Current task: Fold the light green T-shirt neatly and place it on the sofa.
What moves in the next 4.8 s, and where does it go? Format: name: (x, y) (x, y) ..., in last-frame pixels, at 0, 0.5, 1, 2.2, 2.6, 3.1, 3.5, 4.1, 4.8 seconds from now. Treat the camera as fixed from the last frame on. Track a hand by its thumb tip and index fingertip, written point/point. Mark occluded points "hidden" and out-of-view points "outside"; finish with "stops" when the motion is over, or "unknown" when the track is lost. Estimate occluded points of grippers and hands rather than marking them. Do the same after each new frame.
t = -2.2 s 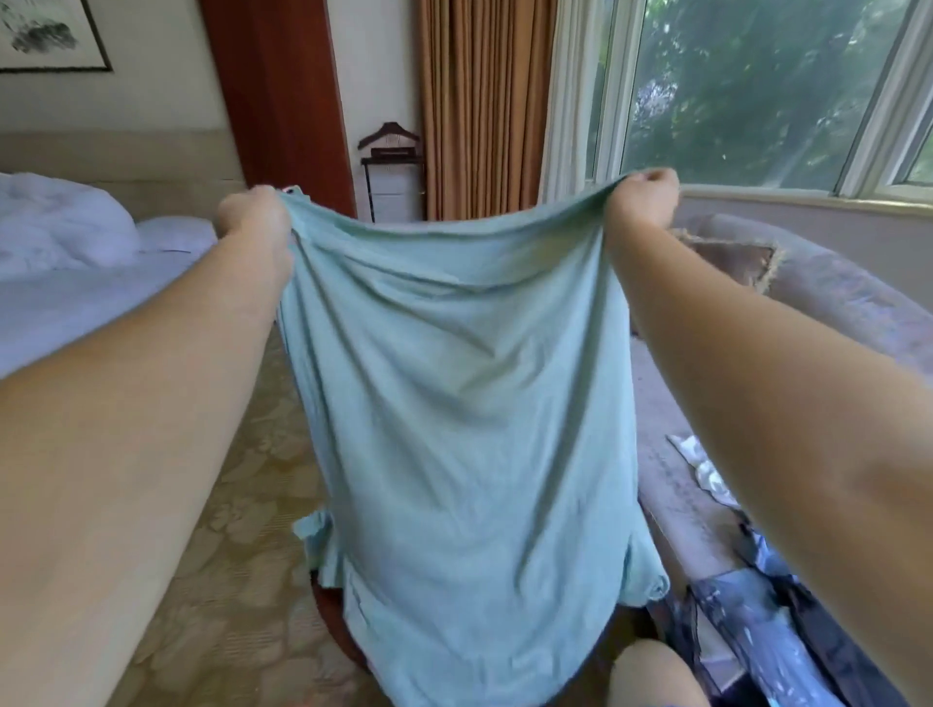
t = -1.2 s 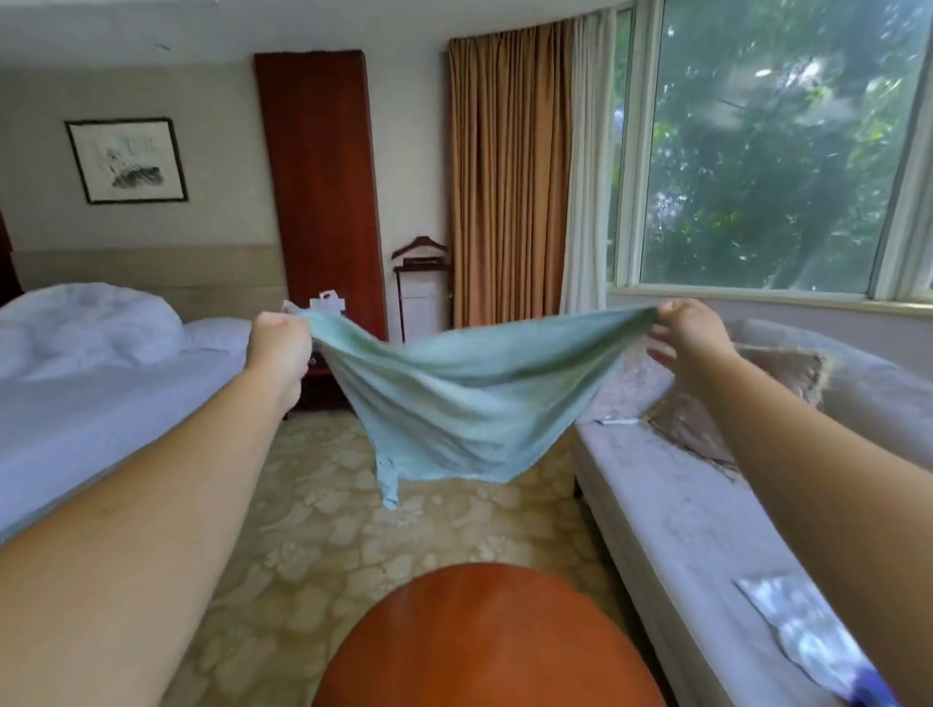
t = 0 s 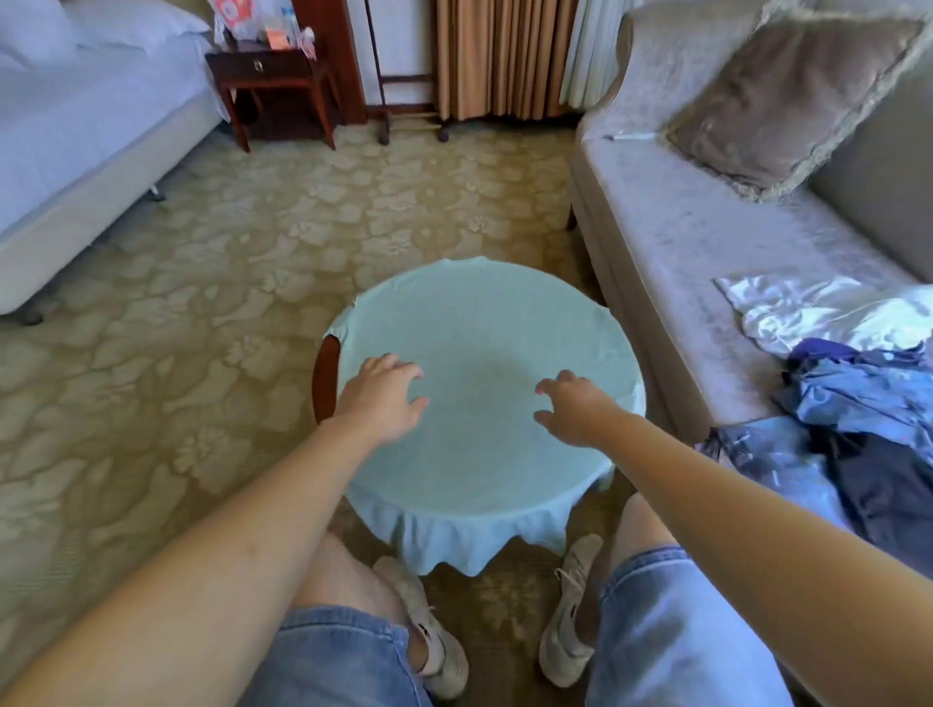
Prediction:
light green T-shirt: (481, 401) (479, 392) (487, 401) (487, 401) (496, 397) (503, 400) (477, 394) (470, 404) (462, 395)
left hand: (428, 392)/(419, 369) (450, 411)/(430, 379) (471, 491)/(447, 443) (351, 391)/(311, 366) (357, 402)/(309, 371) (346, 381)/(325, 361) (292, 365)/(256, 348) (381, 351)/(362, 288) (395, 380)/(364, 352)
right hand: (534, 409)/(539, 386) (499, 409)/(518, 376) (521, 489)/(537, 440) (460, 403)/(473, 370) (486, 392)/(507, 368) (428, 395)/(448, 362) (375, 380)/(398, 347) (436, 370)/(460, 334) (463, 387)/(486, 358)

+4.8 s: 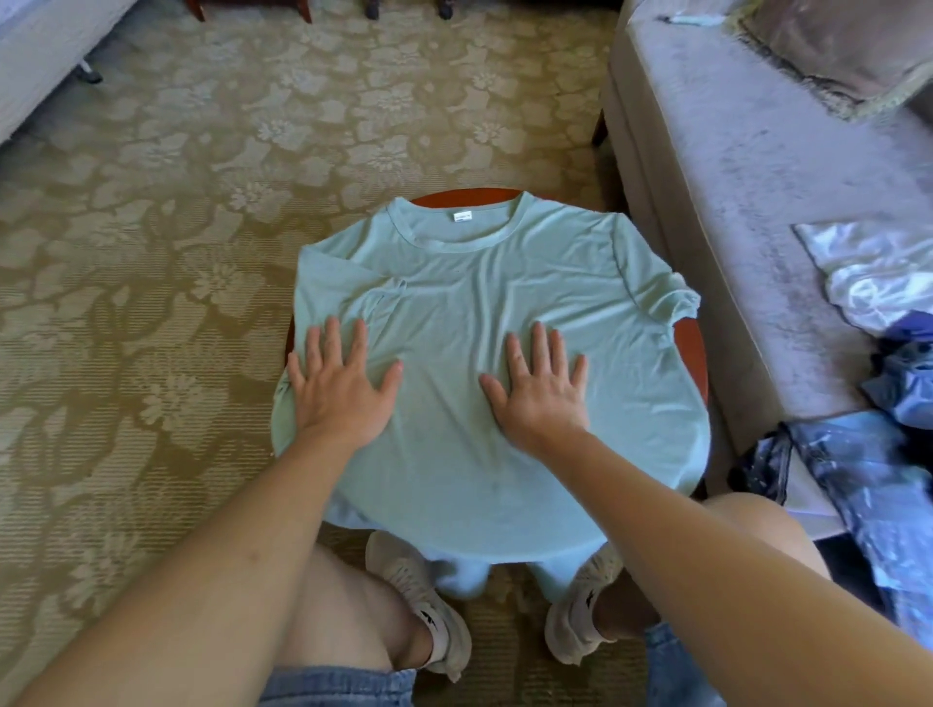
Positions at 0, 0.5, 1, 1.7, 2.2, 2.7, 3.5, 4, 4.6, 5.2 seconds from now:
left hand: (396, 359)/(354, 317) (480, 344)/(439, 295) (592, 360)/(561, 313) (584, 357)/(557, 315) stops
right hand: (487, 371)/(515, 330) (619, 347)/(643, 318) (698, 301)/(720, 302) (705, 300)/(710, 276) (681, 313)/(689, 297) (746, 327)/(738, 319) (718, 339)/(712, 326) (712, 324)/(707, 328) (738, 360)/(725, 355) (706, 311)/(689, 311)

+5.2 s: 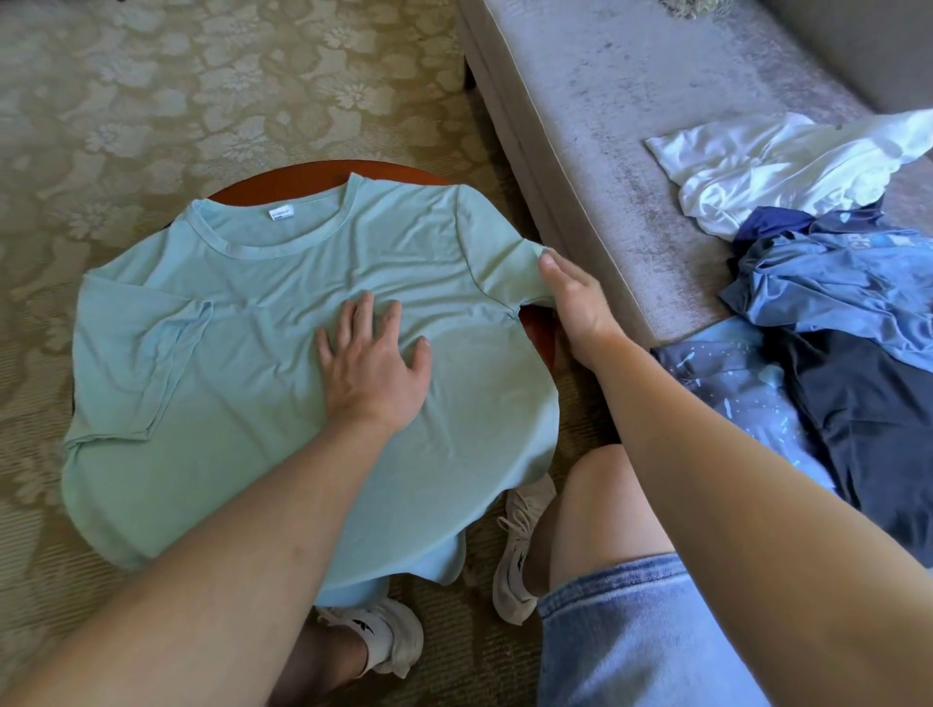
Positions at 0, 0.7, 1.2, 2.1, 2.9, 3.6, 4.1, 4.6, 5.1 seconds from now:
light green T-shirt: (318, 386) (315, 390) (327, 380) (326, 400) (311, 408) (331, 367) (299, 407) outside outside
left hand: (419, 337)/(388, 296) (254, 344)/(200, 293) (211, 357)/(146, 334) (158, 460)/(58, 445) outside/(32, 309) (158, 472)/(105, 456) (56, 538)/(30, 457) outside unknown
right hand: (533, 258)/(532, 259) (374, 313)/(386, 271) (385, 310)/(421, 263) (515, 366)/(574, 329) (514, 246)/(490, 193) (525, 356)/(571, 319) (556, 369)/(571, 374) (705, 451)/(701, 512) (832, 531)/(879, 619)

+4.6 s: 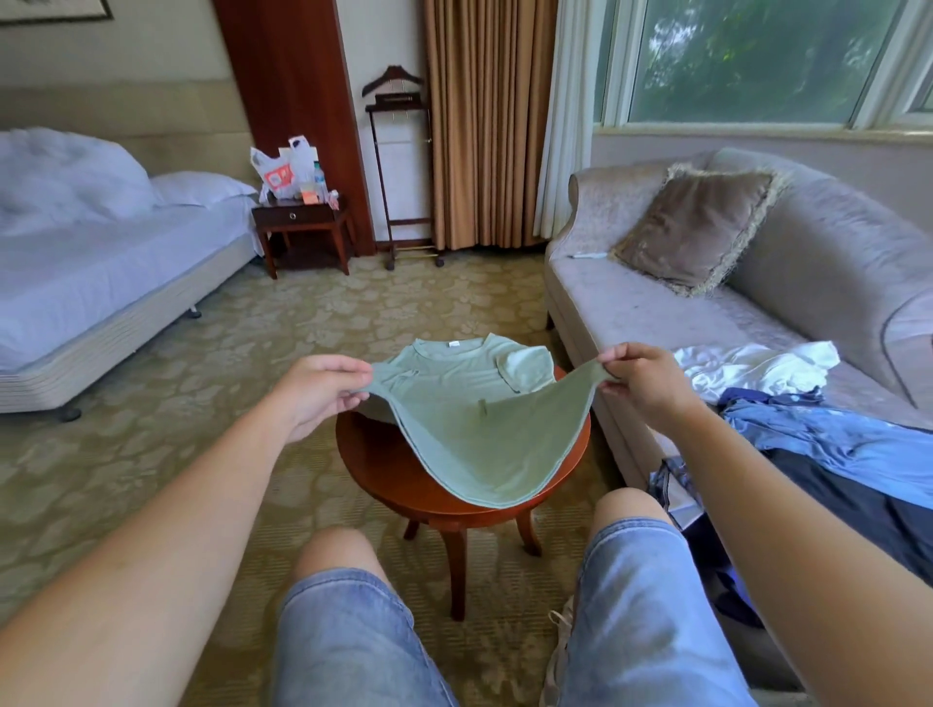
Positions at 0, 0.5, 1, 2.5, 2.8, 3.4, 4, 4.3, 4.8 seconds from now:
light green T-shirt: (474, 415) (471, 420) (468, 403) (462, 410) (464, 409) (467, 410) (453, 410) (461, 402) (510, 402)
left hand: (369, 384)/(375, 376) (346, 368)/(350, 359) (347, 342)/(340, 332) (399, 426)/(371, 414) (376, 426)/(348, 410) (372, 420)/(354, 389) (358, 424)/(359, 412) (379, 381)/(372, 364) (503, 354)/(495, 330)
right hand: (612, 370)/(601, 366) (614, 347)/(608, 341) (572, 341)/(575, 327) (506, 419)/(527, 403) (506, 419)/(527, 402) (507, 418)/(527, 401) (494, 422)/(513, 404) (520, 401)/(534, 388) (573, 384)/(563, 397)

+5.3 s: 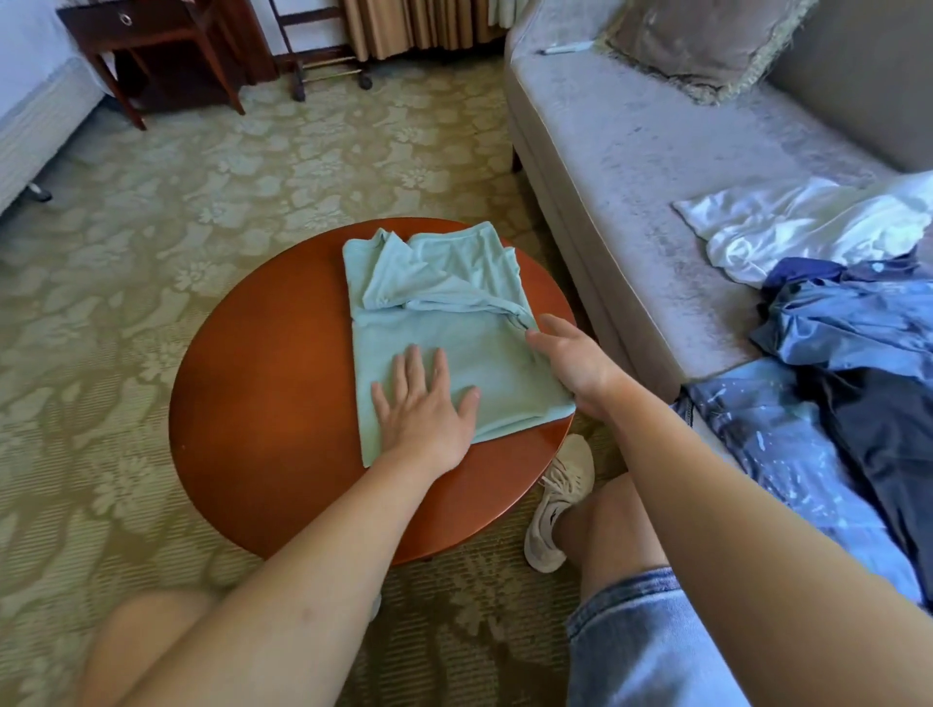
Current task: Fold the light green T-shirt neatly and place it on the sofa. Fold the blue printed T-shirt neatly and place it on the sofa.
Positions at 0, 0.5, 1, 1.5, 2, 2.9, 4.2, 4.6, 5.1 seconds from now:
light green T-shirt: (452, 338) (436, 342) (431, 342) (420, 347) (420, 359) (412, 404) outside outside outside
left hand: (472, 385)/(436, 344) (421, 397)/(380, 342) (394, 404)/(365, 341) (310, 350)/(253, 331) (319, 373)/(252, 354) (299, 426)/(277, 381) outside outside (911, 505)/(859, 422)
right hand: (522, 330)/(533, 321) (421, 344)/(432, 361) (438, 330)/(454, 324) (453, 344)/(472, 329) (476, 332)/(532, 269) (472, 400)/(473, 365) unknown

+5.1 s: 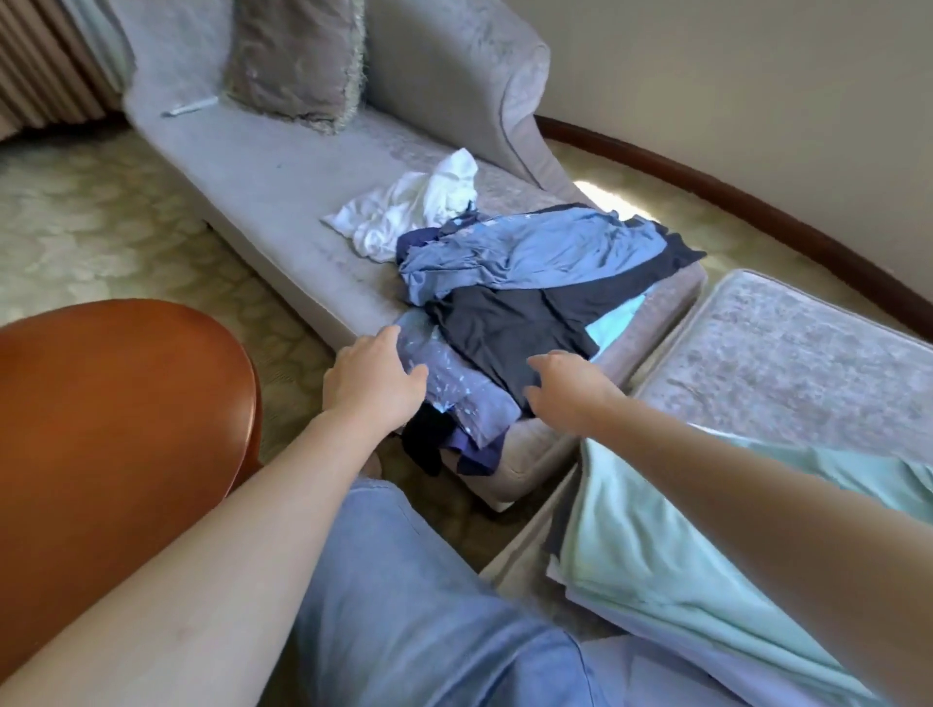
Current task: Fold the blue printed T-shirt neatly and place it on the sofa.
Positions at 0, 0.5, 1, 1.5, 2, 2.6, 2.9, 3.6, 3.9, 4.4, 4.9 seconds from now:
blue printed T-shirt: (528, 251) (528, 251) (517, 246) (475, 223) (190, 272) outside outside outside outside outside outside
left hand: (422, 361)/(395, 327) (359, 331)/(337, 310) (337, 335)/(321, 315) (379, 259)/(337, 197) outside outside outside outside outside outside outside
right hand: (532, 381)/(533, 366) (450, 290)/(455, 266) (452, 275)/(447, 281) (470, 164)/(458, 172) outside outside outside outside outside outside outside

